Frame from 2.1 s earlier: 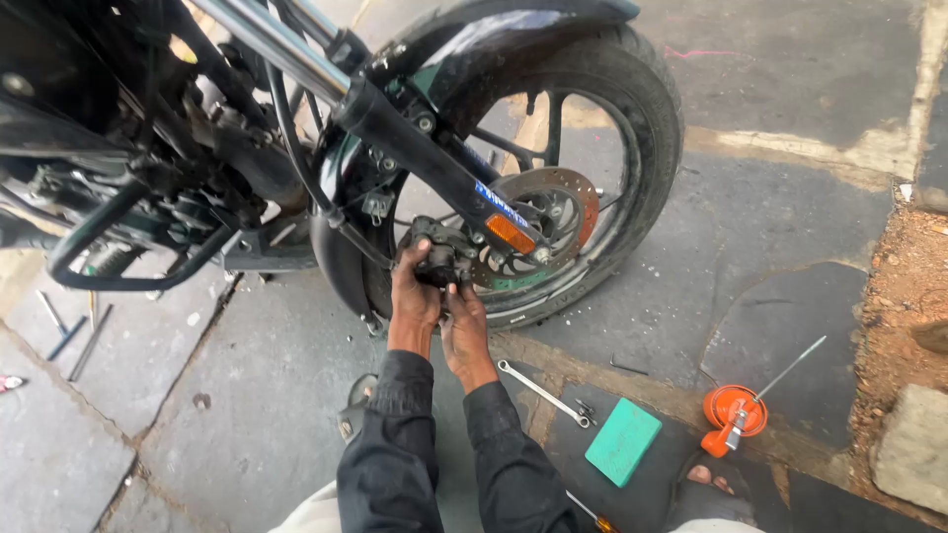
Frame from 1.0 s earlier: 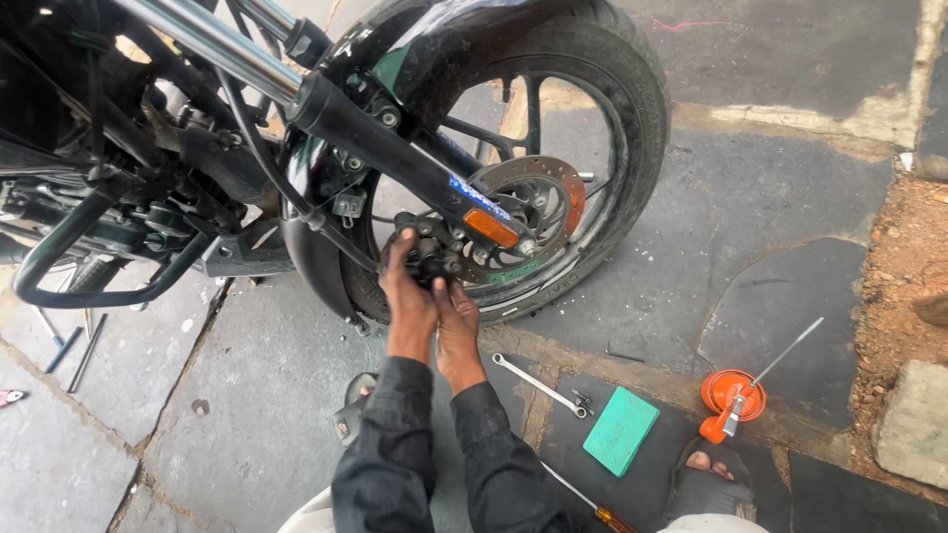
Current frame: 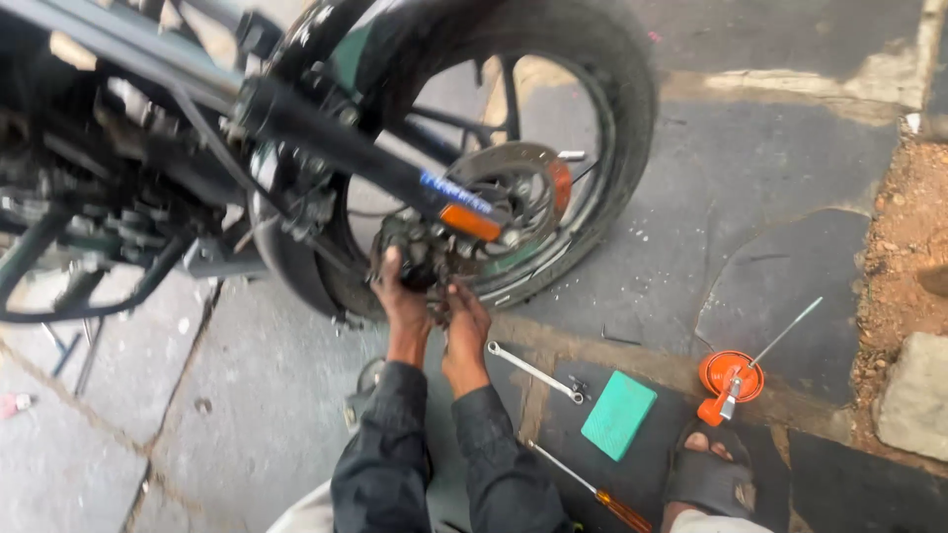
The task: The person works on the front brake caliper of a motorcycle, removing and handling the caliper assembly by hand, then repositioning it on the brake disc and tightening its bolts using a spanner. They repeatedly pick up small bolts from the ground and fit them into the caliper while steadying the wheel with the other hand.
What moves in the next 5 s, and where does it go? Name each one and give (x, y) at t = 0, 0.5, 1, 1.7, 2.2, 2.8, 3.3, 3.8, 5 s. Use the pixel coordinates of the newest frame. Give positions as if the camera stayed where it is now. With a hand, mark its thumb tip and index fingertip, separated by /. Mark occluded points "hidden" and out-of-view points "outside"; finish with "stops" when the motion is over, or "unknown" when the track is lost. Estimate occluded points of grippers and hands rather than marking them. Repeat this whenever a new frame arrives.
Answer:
black metal brake caliper: (413, 255) (408, 270) (426, 277) (424, 290) (421, 289) (425, 286) (424, 286) (406, 293) (428, 279)
left hand: (391, 253)/(398, 237) (388, 261)/(425, 259) (411, 277)/(415, 269) (403, 284)/(435, 280) (392, 284)/(441, 287) (400, 274)/(435, 275) (406, 270)/(433, 273) (386, 281)/(415, 289) (387, 291)/(423, 295)
right hand: (449, 289)/(449, 280) (413, 272)/(424, 251) (423, 311)/(407, 262) (426, 316)/(409, 274) (431, 316)/(392, 272) (439, 306)/(403, 264) (431, 309)/(390, 266) (417, 312)/(380, 274) unknown

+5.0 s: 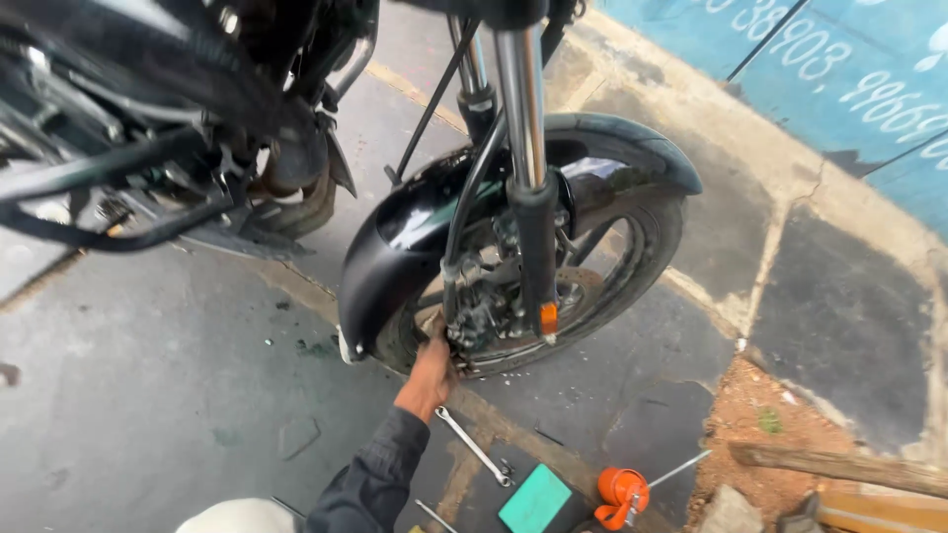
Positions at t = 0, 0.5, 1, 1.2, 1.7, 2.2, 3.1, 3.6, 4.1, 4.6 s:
black metal brake caliper: (477, 318) (490, 308) (493, 295) (481, 304) (480, 308) (494, 321) (525, 308) (513, 313) (513, 319) (510, 322)
left hand: (439, 315)/(462, 329) (461, 305)/(488, 311) (460, 288)/(480, 295) (441, 291)/(466, 298) (449, 292)/(470, 304) (470, 305)/(466, 305) (544, 312)/(542, 285) (522, 306)/(515, 297) (531, 316)/(512, 290) (535, 330)/(519, 292)

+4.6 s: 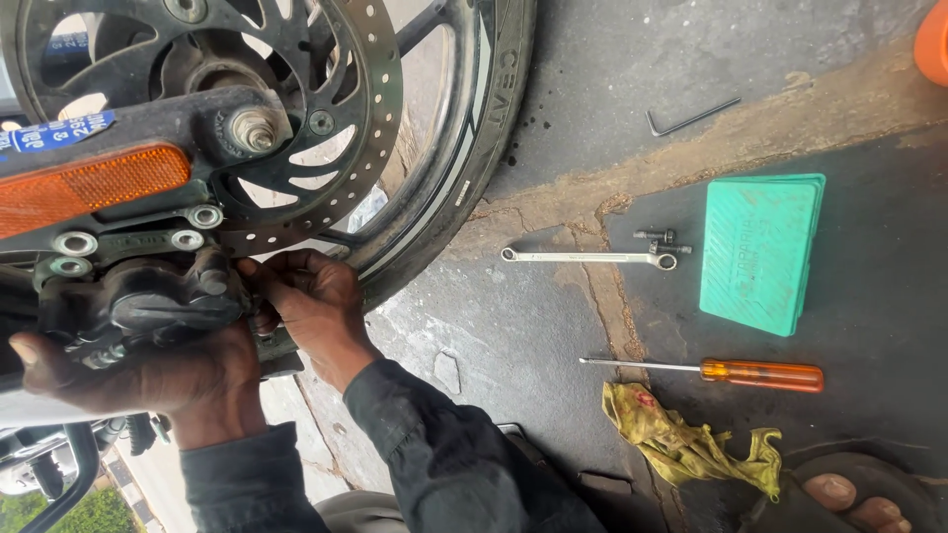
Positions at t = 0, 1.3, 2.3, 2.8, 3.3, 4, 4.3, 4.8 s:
black metal brake caliper: (151, 289) (181, 269) (186, 267) (185, 257) (182, 259) (178, 275) (175, 276) (71, 327)
left hand: (42, 350)/(71, 251) (83, 350)/(107, 267) (93, 320)/(64, 256) (99, 317)/(68, 248) (28, 397)/(60, 217) (6, 409)/(83, 231) outside/(71, 239) outside/(16, 249)
right hand: (247, 269)/(258, 274) (271, 257)/(267, 243) (274, 260)/(278, 244) (282, 255)/(277, 243) (286, 265)/(278, 250) (263, 267)/(259, 240) (267, 256)/(262, 231) (258, 169)/(284, 145)

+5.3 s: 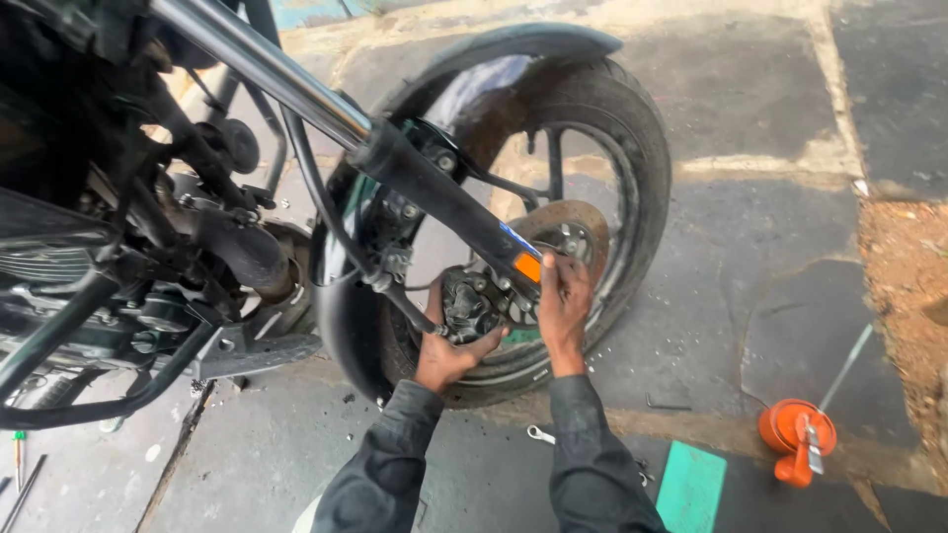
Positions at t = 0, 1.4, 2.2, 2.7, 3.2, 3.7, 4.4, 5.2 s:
black metal brake caliper: (470, 303) (463, 314) (457, 306) (444, 357) (481, 491) (471, 524) (457, 502) (414, 490)
left hand: (501, 328)/(449, 267) (484, 356)/(444, 278) (480, 320)/(430, 273) (474, 355)/(438, 333) (422, 513)/(495, 407) outside/(490, 447) outside/(485, 407) (386, 504)/(407, 422)
right hand: (544, 259)/(538, 253) (536, 272)/(536, 259) (536, 269)/(539, 253) (567, 318)/(563, 305) (638, 461)/(643, 439) outside outside/(495, 517) outside/(409, 531)

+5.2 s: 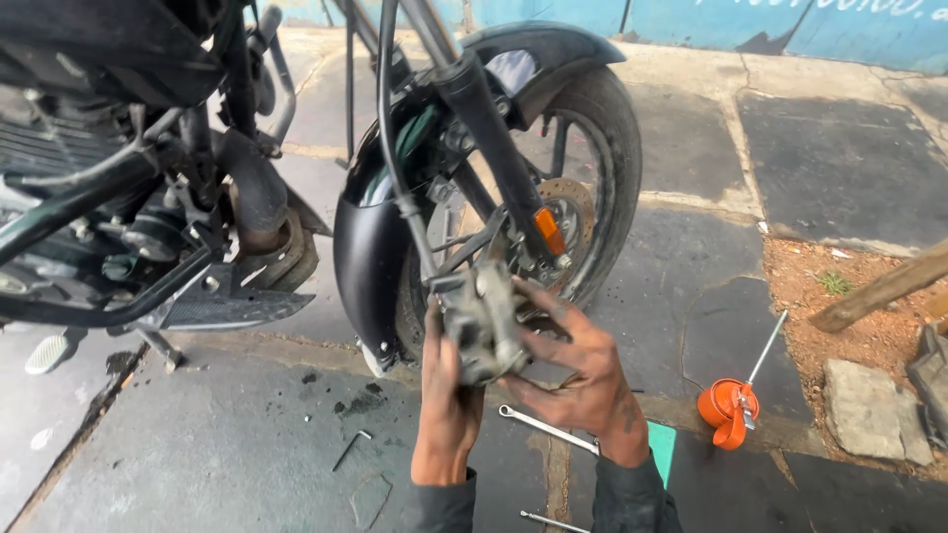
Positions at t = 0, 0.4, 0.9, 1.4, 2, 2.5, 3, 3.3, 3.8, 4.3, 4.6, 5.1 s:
black metal brake caliper: (486, 321) (440, 320) (442, 307) (484, 305) (483, 301) (484, 302) (489, 293) (513, 280) (498, 279) (496, 272) (481, 266) (467, 252)
left hand: (465, 327)/(460, 291) (473, 369)/(416, 293) (454, 352)/(425, 309) (498, 346)/(452, 299) (501, 346)/(455, 299) (507, 342)/(458, 296) (512, 337)/(460, 278) (531, 290)/(495, 272) (518, 256)/(498, 248) (513, 255)/(499, 239) (509, 254)/(490, 229) (496, 233)/(475, 218)
right hand: (503, 385)/(500, 331) (469, 389)/(461, 328) (466, 364)/(458, 316) (500, 365)/(518, 362) (509, 365)/(515, 353) (510, 351)/(501, 342) (510, 341)/(503, 329) (519, 332)/(504, 329) (508, 318)/(493, 317) (512, 301)/(492, 297) (491, 294)/(470, 288) (473, 270)/(463, 267)

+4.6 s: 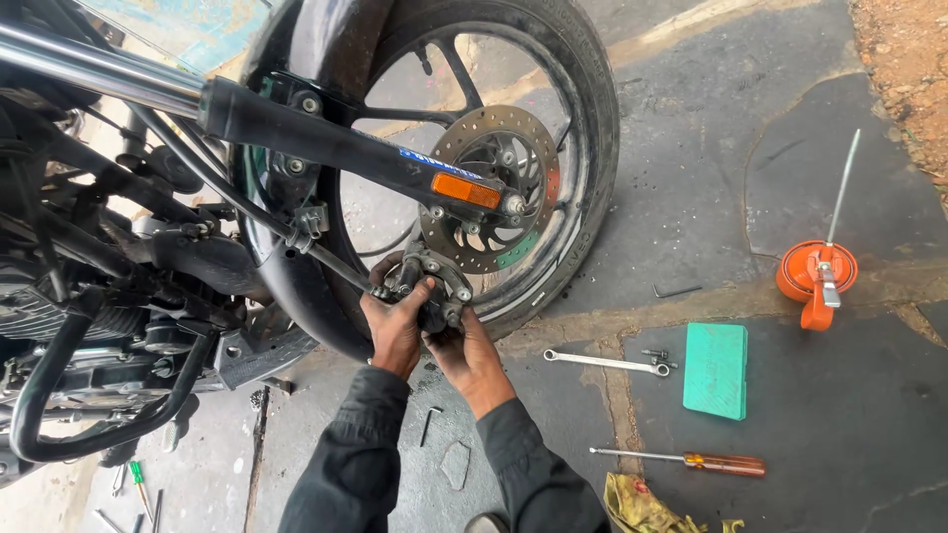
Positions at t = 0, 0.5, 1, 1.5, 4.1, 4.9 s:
black metal brake caliper: (430, 290) (415, 277) (414, 265) (408, 254) (410, 311) (416, 311)
left hand: (430, 283)/(408, 258) (413, 262)/(393, 251) (409, 248)/(402, 243) (404, 238)/(401, 240) (363, 314)/(379, 315) (397, 298)/(395, 304)
right hand: (466, 301)/(448, 299) (446, 277)/(437, 277) (442, 282)/(436, 273) (431, 299)/(430, 270) (442, 324)/(438, 304) (446, 330)/(439, 315)

